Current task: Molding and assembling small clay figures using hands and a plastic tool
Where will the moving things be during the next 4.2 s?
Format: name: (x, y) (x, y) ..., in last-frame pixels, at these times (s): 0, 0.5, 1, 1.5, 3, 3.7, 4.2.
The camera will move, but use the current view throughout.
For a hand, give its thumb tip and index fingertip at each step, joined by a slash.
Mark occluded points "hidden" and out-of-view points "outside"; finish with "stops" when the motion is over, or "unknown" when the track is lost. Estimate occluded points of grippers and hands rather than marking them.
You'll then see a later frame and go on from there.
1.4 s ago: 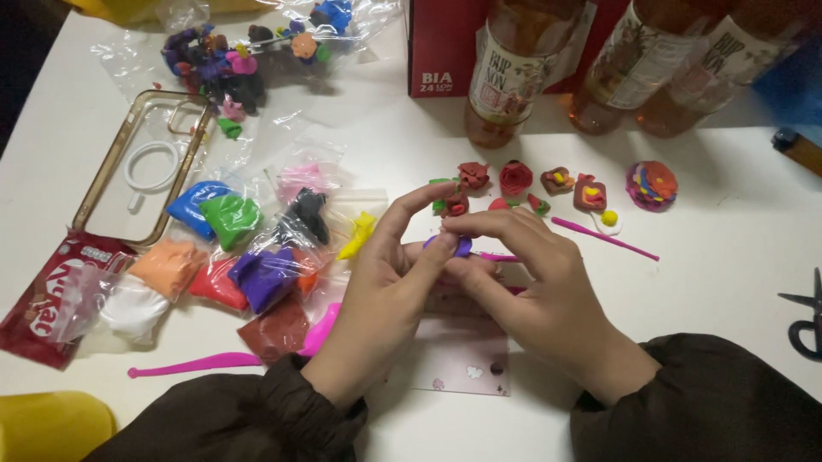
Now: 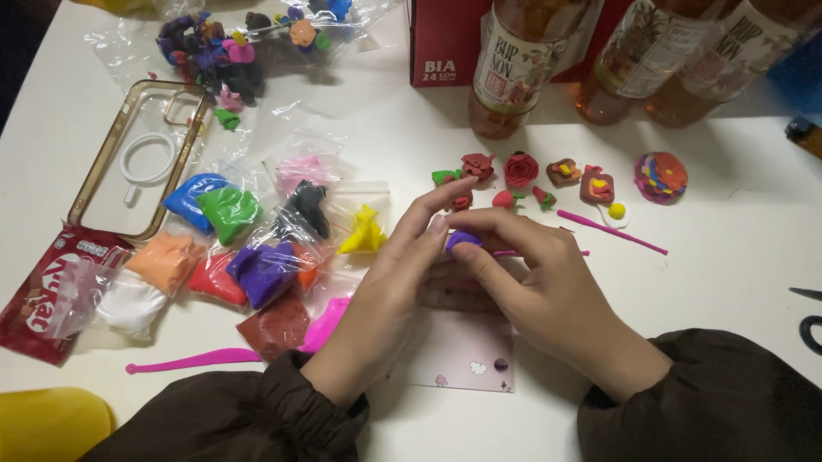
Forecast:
small purple clay piece: (462, 243) (442, 247) (447, 254) (457, 244) (456, 244) (472, 247) (419, 239)
left hand: (446, 220)/(477, 182) (433, 213)/(455, 183) (449, 221)/(469, 187) (429, 215)/(480, 186) (432, 224)/(470, 179) (472, 254)/(479, 180) (431, 225)/(443, 174)
right hand: (459, 249)/(444, 224) (457, 259)/(449, 221) (459, 260)/(447, 221) (462, 252)/(455, 233) (452, 272)/(449, 224) (468, 242)/(462, 248) (434, 269)/(433, 200)

